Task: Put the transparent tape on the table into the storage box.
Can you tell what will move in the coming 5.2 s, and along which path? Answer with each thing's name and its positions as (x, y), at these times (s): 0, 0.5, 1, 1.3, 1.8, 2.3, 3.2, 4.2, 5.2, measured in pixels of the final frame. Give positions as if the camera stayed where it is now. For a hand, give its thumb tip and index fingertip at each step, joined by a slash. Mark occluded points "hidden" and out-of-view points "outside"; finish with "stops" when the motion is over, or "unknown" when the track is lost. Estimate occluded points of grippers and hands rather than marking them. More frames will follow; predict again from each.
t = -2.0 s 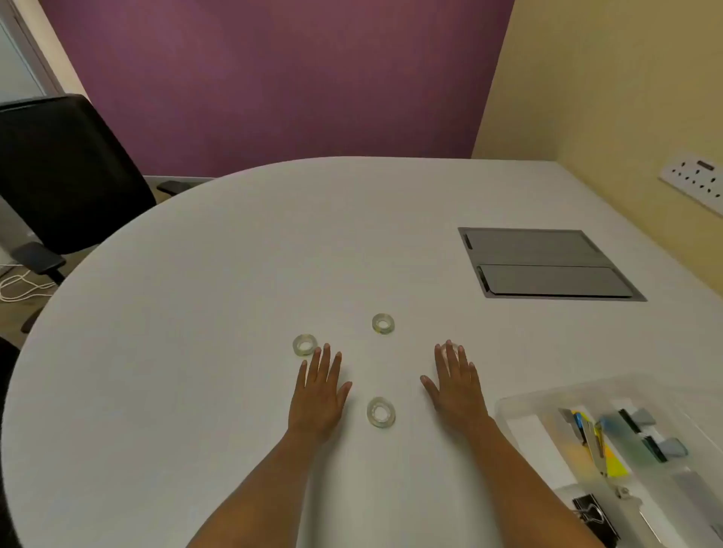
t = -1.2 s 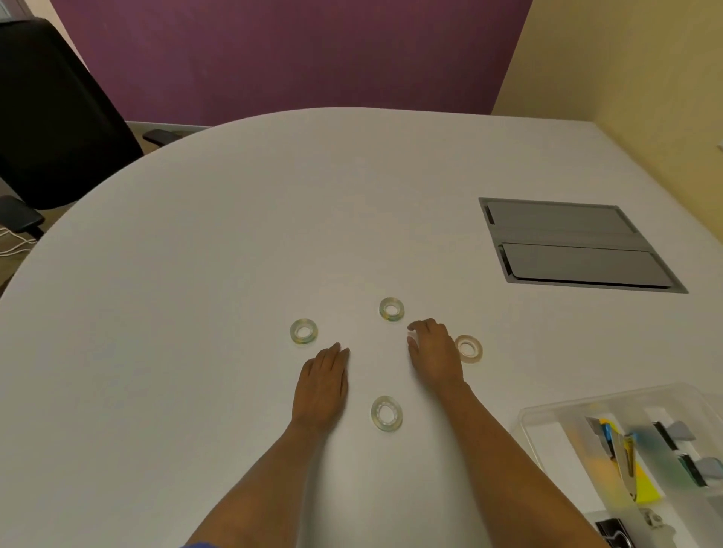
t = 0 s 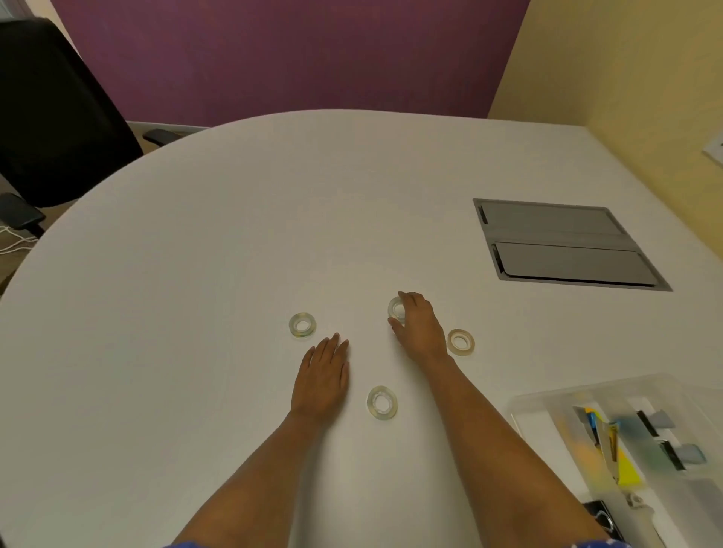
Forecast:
clear tape roll: (399, 308) (424, 339) (502, 351) (545, 374) (554, 417) (535, 431) (535, 431) hidden (551, 433)
tan-cored tape roll: (460, 341) (460, 341) (460, 341) (460, 341) (460, 341) (460, 341) (460, 341) (459, 341) (519, 370)
left hand: (343, 369)/(343, 358) (347, 392)/(347, 366) (415, 401)/(404, 378) (471, 416)/(452, 384) (490, 443)/(470, 410) (489, 465)/(461, 425) (487, 457)/(456, 416) (449, 397)/(438, 374) (467, 420)/(443, 378)
right hand: (392, 319)/(402, 292) (419, 349)/(432, 317) (494, 363)/(505, 330) (540, 385)/(548, 353) (547, 430)/(550, 393) (532, 442)/(530, 412) (536, 434)/(531, 419) (462, 348)/(470, 321) (519, 387)/(524, 354)

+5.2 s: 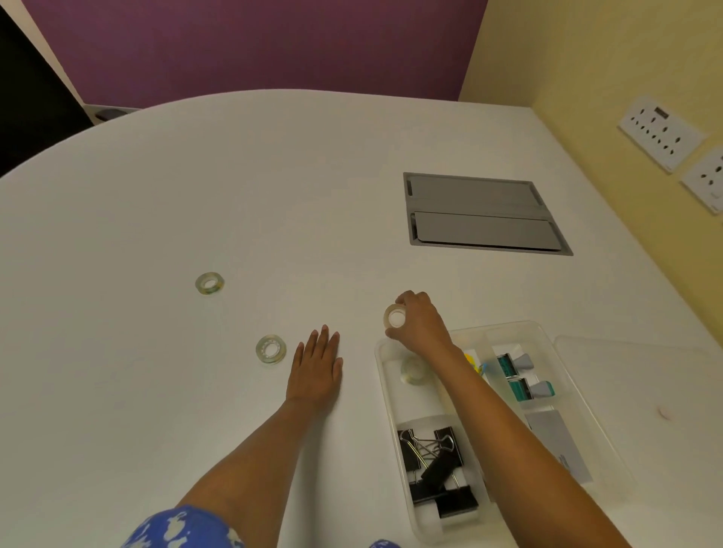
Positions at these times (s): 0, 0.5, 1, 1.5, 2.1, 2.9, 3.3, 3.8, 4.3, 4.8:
tan-cored tape roll: (395, 318) (400, 365) stops
clear tape roll: (270, 348) (270, 348) (270, 348) (270, 348) (270, 348) (265, 346) (267, 345) (347, 340) (412, 381) (407, 387)
left hand: (336, 359)/(333, 328) (337, 365)/(331, 338) (334, 366)/(331, 338) (330, 374)/(329, 345) (311, 356)/(308, 330) (214, 354)/(218, 330) (212, 360)/(215, 335) (249, 375)/(248, 346) (278, 384)/(274, 355) (276, 386)/(274, 356)
right hand: (389, 330)/(399, 302) (398, 380)/(405, 346) (394, 382)/(395, 352) (402, 378)/(398, 350) (371, 339)/(375, 318) (253, 356)/(269, 324) (265, 353)/(271, 329) (337, 347)/(350, 323) (403, 394)/(414, 366) (403, 387)/(406, 372)

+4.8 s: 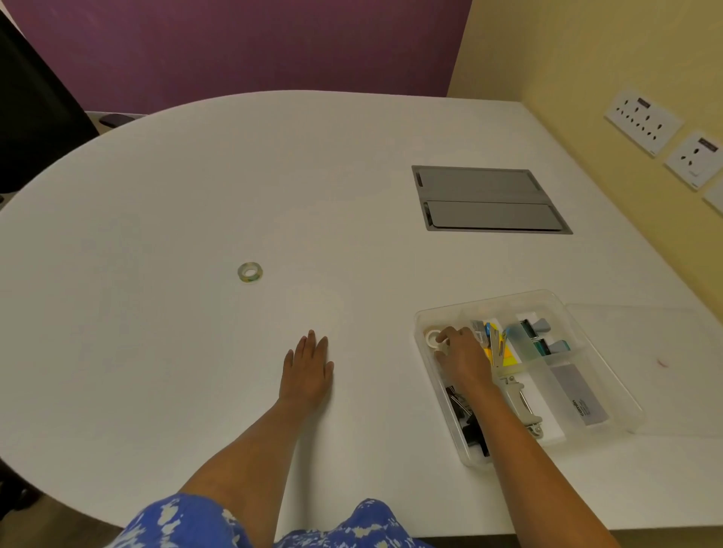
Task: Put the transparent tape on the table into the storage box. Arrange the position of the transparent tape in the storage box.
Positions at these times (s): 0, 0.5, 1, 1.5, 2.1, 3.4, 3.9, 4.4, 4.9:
greenish clear tape roll: (250, 271) (250, 271) (250, 271) (249, 270) (250, 279) (446, 325) (448, 333) stops
left hand: (328, 358)/(321, 333) (296, 347)/(290, 324) (246, 320)/(247, 302) (249, 322)/(248, 306) (248, 321)/(248, 306) (371, 364)/(362, 338) (391, 357)/(383, 340) (426, 328)/(418, 313) (434, 327)/(424, 319)
right hand: (442, 352)/(442, 339) (389, 301)/(390, 292) (286, 283)/(290, 272) (250, 283)/(252, 269) (246, 284)/(253, 262) (444, 339)/(450, 310) (457, 341)/(452, 315) (462, 323)/(453, 310) (460, 321)/(446, 313)

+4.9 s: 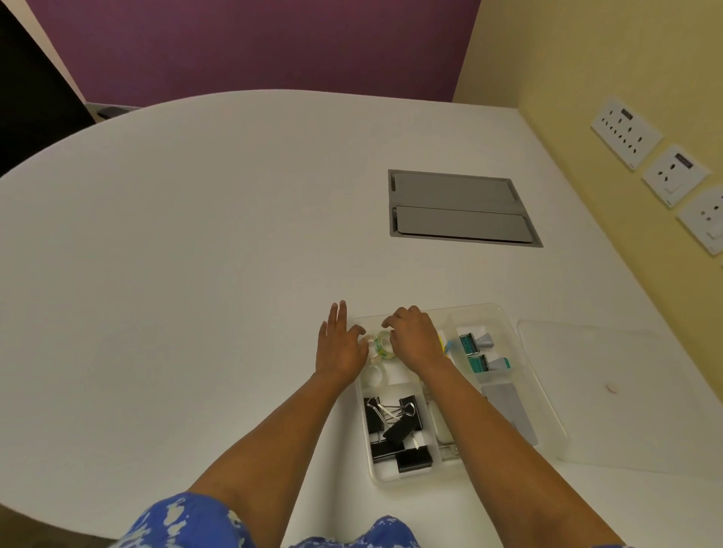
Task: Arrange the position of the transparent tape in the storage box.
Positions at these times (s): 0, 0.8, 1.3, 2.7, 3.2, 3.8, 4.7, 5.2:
greenish clear tape roll: (383, 345) (392, 352) (401, 364) (398, 382) stops
left hand: (367, 335)/(362, 326) (374, 335)/(367, 331) (366, 330)/(359, 319) (367, 358)/(363, 344) (361, 362)/(364, 344) (381, 347)/(374, 323) (376, 351)/(369, 325) (379, 356)/(371, 327)
right hand: (396, 331)/(385, 322) (395, 360)/(389, 345) (406, 376)/(394, 362) (401, 350)/(390, 342) (404, 380)/(401, 363) (391, 339)/(387, 325) (388, 342)/(394, 334) (388, 379)/(399, 363)

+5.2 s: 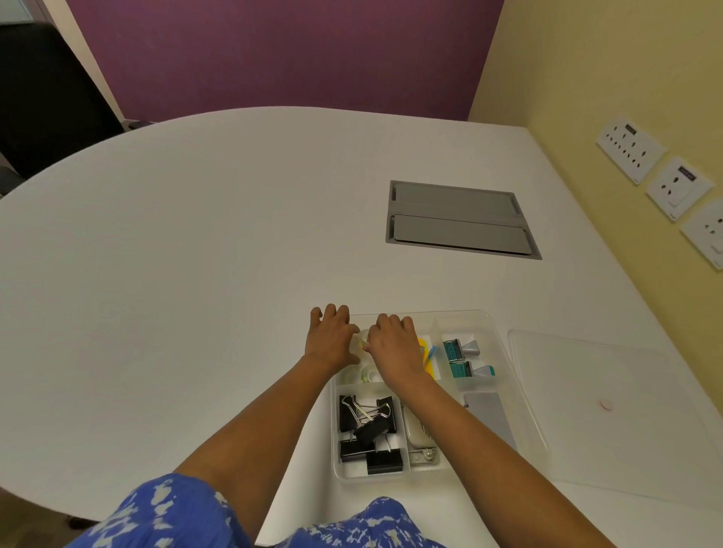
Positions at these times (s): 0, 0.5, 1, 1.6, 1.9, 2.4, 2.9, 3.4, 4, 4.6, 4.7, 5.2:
left hand: (361, 356)/(355, 327) (364, 354)/(353, 331) (363, 355)/(351, 330) (361, 352)/(354, 325) (362, 354)/(353, 330) (360, 355)/(352, 327) (351, 365)/(346, 330) (349, 358)/(346, 329) (349, 355)/(346, 328) (356, 349)/(349, 346) (356, 348)/(349, 347) (339, 343)/(343, 316)
right hand: (368, 379)/(380, 363) (373, 348)/(370, 331) (364, 350)/(369, 330) (376, 340)/(365, 322) (374, 344)/(366, 329) (371, 348)/(364, 332) (369, 375)/(364, 359) (366, 374)/(365, 357) (362, 370)/(364, 350) (380, 343)/(375, 339) (381, 341)/(374, 336) (386, 332)/(376, 318)

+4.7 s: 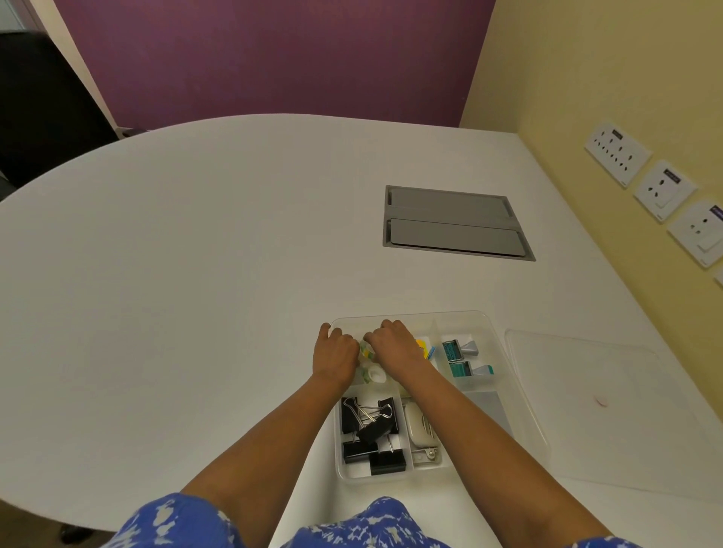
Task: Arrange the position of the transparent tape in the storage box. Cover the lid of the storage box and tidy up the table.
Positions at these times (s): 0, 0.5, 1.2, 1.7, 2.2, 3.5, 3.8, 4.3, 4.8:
clear plastic box lid: (601, 403) (601, 403) (601, 403) (601, 403) (601, 403) (646, 355) (653, 292) (521, 267) (444, 359)
left hand: (356, 351)/(350, 350) (339, 345)/(343, 318) (336, 337)/(333, 315) (371, 327)/(369, 309) (522, 336)/(513, 322) (562, 305)/(519, 314) (521, 251)/(526, 254) (419, 269)/(401, 262) (353, 312)/(341, 304)
right hand: (381, 343)/(374, 338) (386, 334)/(375, 320) (410, 334)/(407, 321) (445, 331)/(446, 317) (586, 354)/(583, 340) outside outside (633, 288)/(621, 282) (542, 318)/(537, 317)

